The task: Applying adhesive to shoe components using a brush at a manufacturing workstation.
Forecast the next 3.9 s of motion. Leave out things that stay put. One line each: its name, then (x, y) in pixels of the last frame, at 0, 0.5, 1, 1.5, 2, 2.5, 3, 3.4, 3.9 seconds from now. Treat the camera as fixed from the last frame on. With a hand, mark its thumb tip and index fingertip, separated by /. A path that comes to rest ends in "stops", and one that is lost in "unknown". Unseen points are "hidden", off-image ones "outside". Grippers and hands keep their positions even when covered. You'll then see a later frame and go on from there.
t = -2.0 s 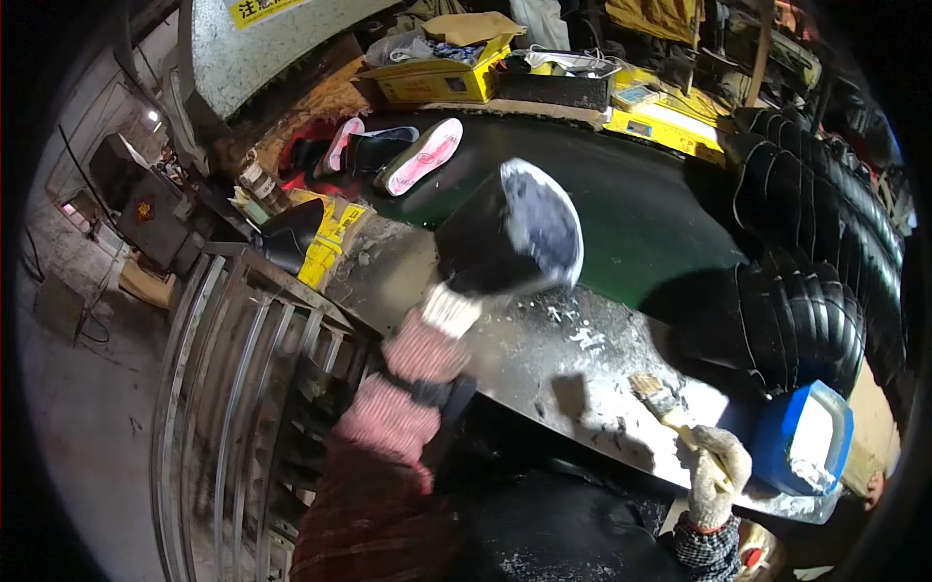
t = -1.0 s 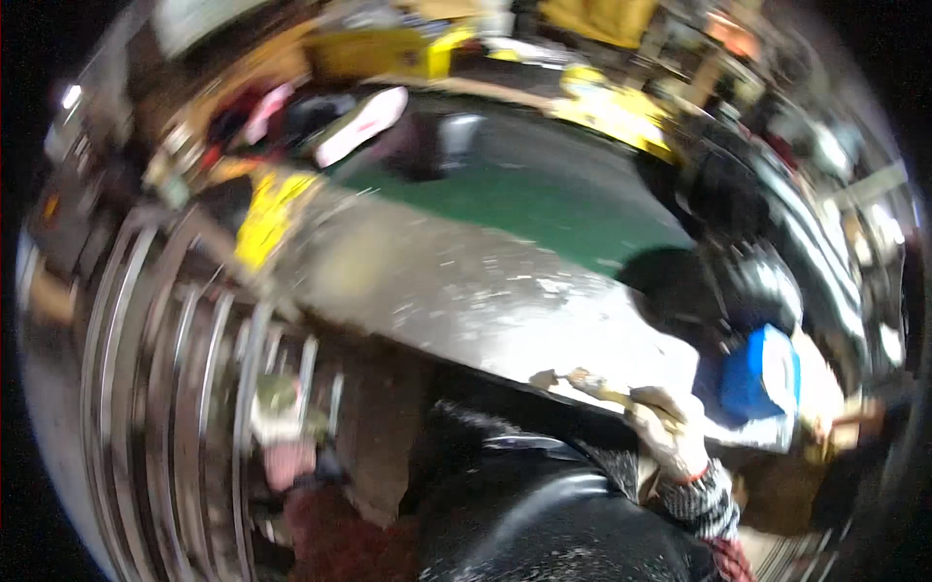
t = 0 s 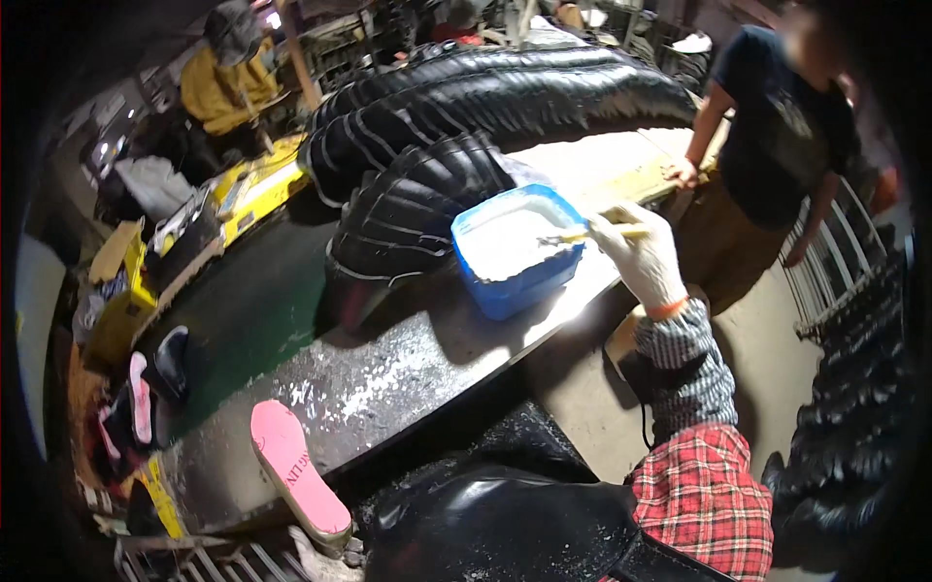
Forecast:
wooden-handled glue brush: (594, 233) (276, 408) (261, 458) (322, 477) (318, 469) (316, 367) (594, 196) (550, 210) (564, 255)
olive shoe last with pink insole: (301, 473) (362, 470) (387, 466) (363, 438) (391, 470) (271, 429) (164, 369) stops
black fur-lined boot upper: hidden hidden hidden hidden hidden hidden (358, 289) (346, 292) (260, 502)
left hand: (290, 525)/(319, 509) (311, 512)/(321, 495) (326, 520)/(336, 499) (308, 501)/(322, 477) (315, 522)/(329, 499) (224, 488)/(243, 480) (301, 281)/(337, 280) (290, 306)/(295, 314) (267, 570)/(269, 550)
right hand: (590, 219)/(592, 220) (292, 410)/(294, 402) (265, 438)/(270, 432) (343, 472)/(337, 457) (342, 454)/(318, 445) (380, 369)/(353, 351) (636, 220)/(626, 202) (565, 190)/(566, 192) (588, 250)/(582, 242)

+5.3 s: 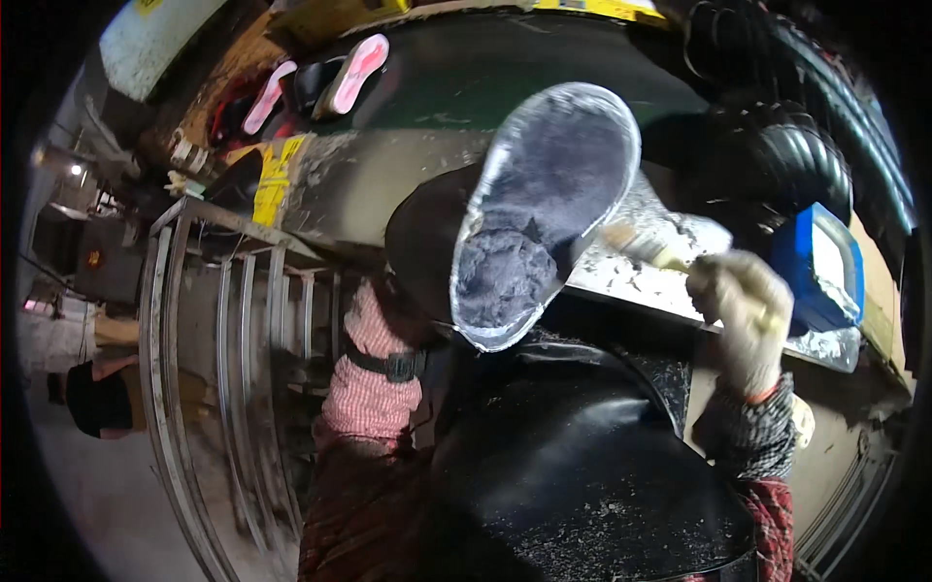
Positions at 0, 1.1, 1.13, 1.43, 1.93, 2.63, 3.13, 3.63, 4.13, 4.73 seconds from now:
wooden-handled glue brush: (663, 256) (610, 245) (598, 246) (556, 249) (540, 271) (858, 289) (558, 186) (557, 160) (556, 338) (554, 285)
black fur-lined boot upper: (510, 226) (377, 65) stops
olive shoe last with pink insole: hidden hidden hidden hidden (372, 370) (494, 258) (489, 279) (511, 277) (502, 267) (496, 285)
left hand: (445, 240)/(456, 213) (370, 219)/(377, 206) (369, 267)/(372, 254) (302, 378)/(313, 378) (336, 412)/(364, 371) (453, 303)/(521, 265) (447, 305)/(486, 286) (451, 303)/(493, 282) (445, 297)/(493, 287) (432, 306)/(473, 294)
right hand: (700, 268)/(691, 269) (658, 272)/(659, 243) (647, 269)/(648, 239) (599, 260)/(604, 224) (578, 271)/(588, 250) (872, 290)/(868, 287) (601, 203)/(595, 192) (570, 162)/(569, 165) (607, 318)/(591, 318) (607, 306)/(585, 266)

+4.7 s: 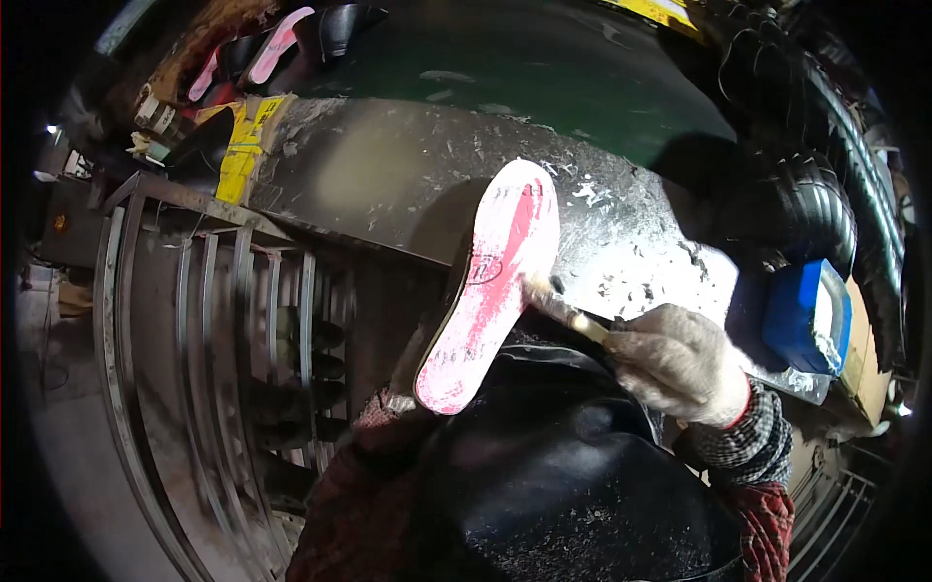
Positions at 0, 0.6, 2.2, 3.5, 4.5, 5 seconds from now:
wooden-handled glue brush: (582, 323) (515, 291) (847, 364) (533, 419) (704, 392) (717, 197)
olive shoe last with pink insole: (488, 287) (478, 283) (284, 29) stops
black fur-lined boot upper: hidden hidden (485, 163) (555, 202) (591, 221) (549, 255)
left hand: (421, 310)/(469, 300) (409, 308)/(450, 298) (524, 163)/(563, 132) (510, 279)/(519, 246) (600, 319)/(596, 251) (509, 313)/(506, 257)
right hand: (632, 350)/(624, 312) (563, 339)/(538, 303) (848, 369)/(848, 366) (588, 423)/(584, 359) (732, 405)/(722, 381) (750, 215)/(735, 197)

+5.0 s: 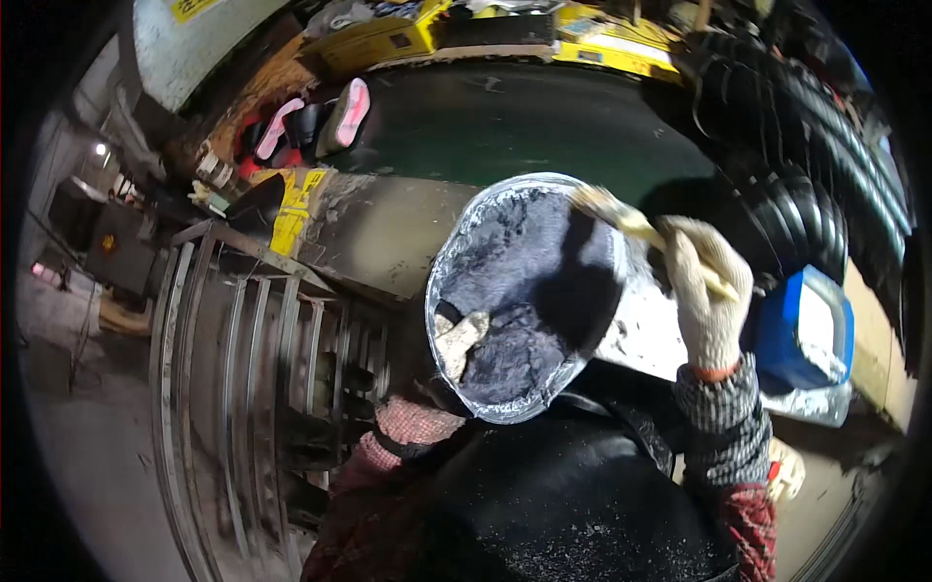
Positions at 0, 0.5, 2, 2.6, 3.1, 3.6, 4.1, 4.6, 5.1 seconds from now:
wooden-handled glue brush: (644, 233) (684, 259) (865, 254) (833, 388) (566, 352) (517, 363) (614, 263) (520, 324) (877, 406)
black fur-lined boot upper: (524, 298) (423, 141) (368, 109) stops
olive shoe last with pink insole: hidden hidden (454, 287) (497, 318) (504, 326) (510, 319) (497, 331) (479, 278) (381, 113)
left hand: (491, 342)/(490, 300) (405, 178)/(404, 170) (384, 357)/(414, 316) (444, 359)/(483, 367) (471, 358)/(496, 339) (471, 341)/(499, 331) (456, 348)/(493, 342) (422, 314)/(459, 313) (537, 165)/(549, 191)
right hand: (675, 241)/(664, 229) (723, 272)/(715, 264) (874, 317)/(872, 297) (855, 394)/(849, 384) (616, 297)/(608, 299) (555, 363)/(551, 347) (634, 280)/(628, 272) (572, 364)/(557, 337) (871, 453)/(878, 433)

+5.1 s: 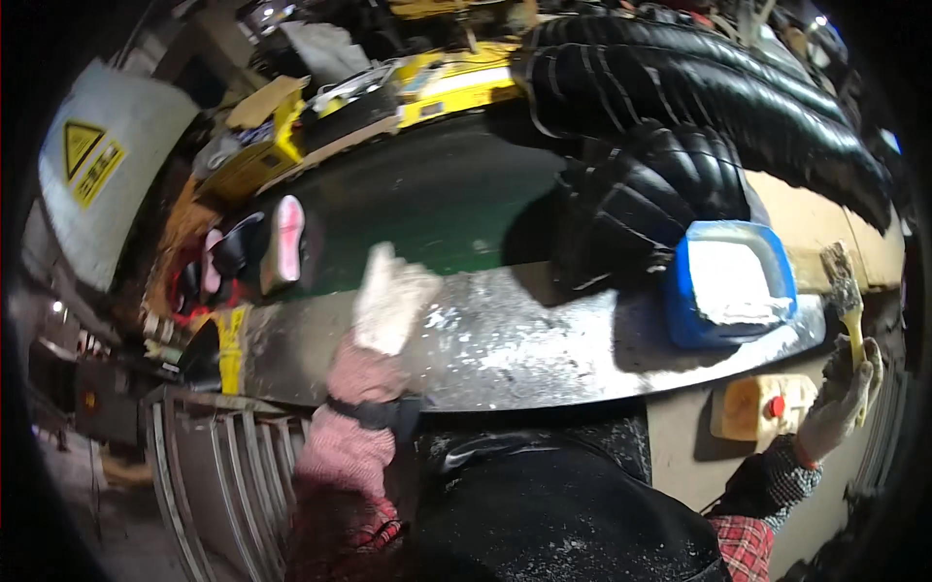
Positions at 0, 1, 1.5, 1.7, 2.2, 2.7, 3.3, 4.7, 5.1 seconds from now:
wooden-handled glue brush: (850, 317) (612, 293) (474, 346) (359, 308) (492, 384) (513, 427) (559, 311) (405, 394) (453, 369)
black fur-lined boot upper: (580, 247) (361, 386) (371, 371) (401, 371) (366, 332) (402, 337) (449, 385) (252, 247) (252, 247)
left hand: (394, 248)/(412, 268) (346, 408)/(374, 394) (367, 397)/(390, 387) (400, 399)/(424, 386) (346, 361)/(344, 346) (393, 384)/(392, 351) (446, 423)/(453, 397) (308, 543)/(306, 543) (359, 527)/(361, 510)
right hand: (864, 369)/(865, 342) (666, 307)/(656, 286) (496, 320)/(492, 314) (386, 333)/(382, 313) (522, 408)/(517, 395) (552, 387)/(554, 383) (579, 335)/(571, 310) (413, 385)/(420, 371) (469, 360)/(469, 344)

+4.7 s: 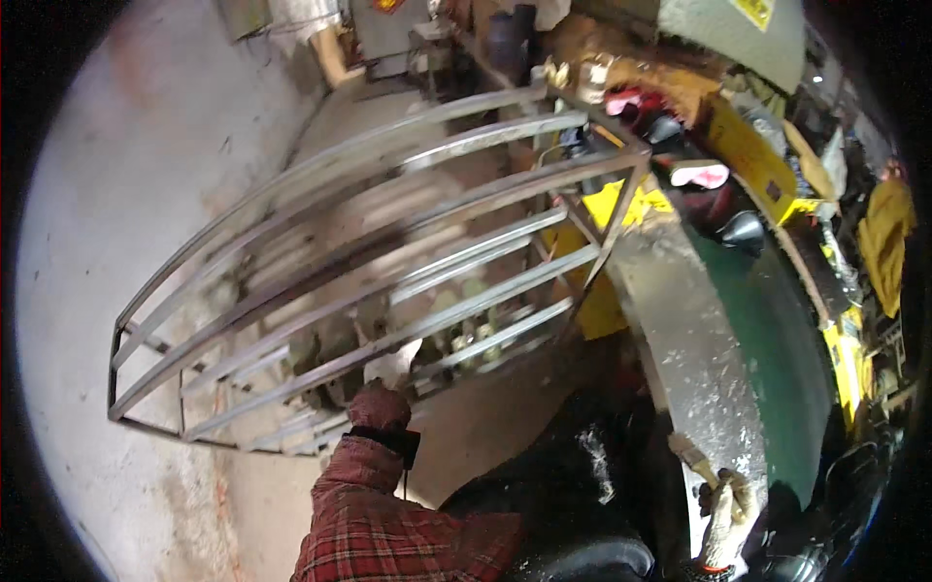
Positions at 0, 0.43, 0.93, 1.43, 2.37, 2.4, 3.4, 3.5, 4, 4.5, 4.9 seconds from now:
wooden-handled glue brush: (703, 469) (735, 506) hidden (748, 570) (703, 515) (687, 523) outside hidden hidden (793, 434) (806, 450)
olive shoe last with pink insole: hidden (548, 394) (700, 465) (625, 424) (651, 427) (646, 426) (710, 213) stops
black fur-lined boot upper: hidden hidden hidden hidden hidden hidden (786, 547) (786, 547) (752, 440) (693, 435) (702, 435)
left hand: (419, 340)/(409, 330) (502, 428)/(516, 418) (696, 465)/(702, 475) (633, 443)/(657, 462) (639, 422)/(654, 449) (640, 424)/(656, 451) (783, 448)/(774, 467) (789, 513)/(782, 529) (727, 420)/(737, 419) (677, 416)/(676, 409) (686, 439)/(688, 423)
right hand: (727, 485)/(724, 476) (752, 522)/(753, 511) unknown

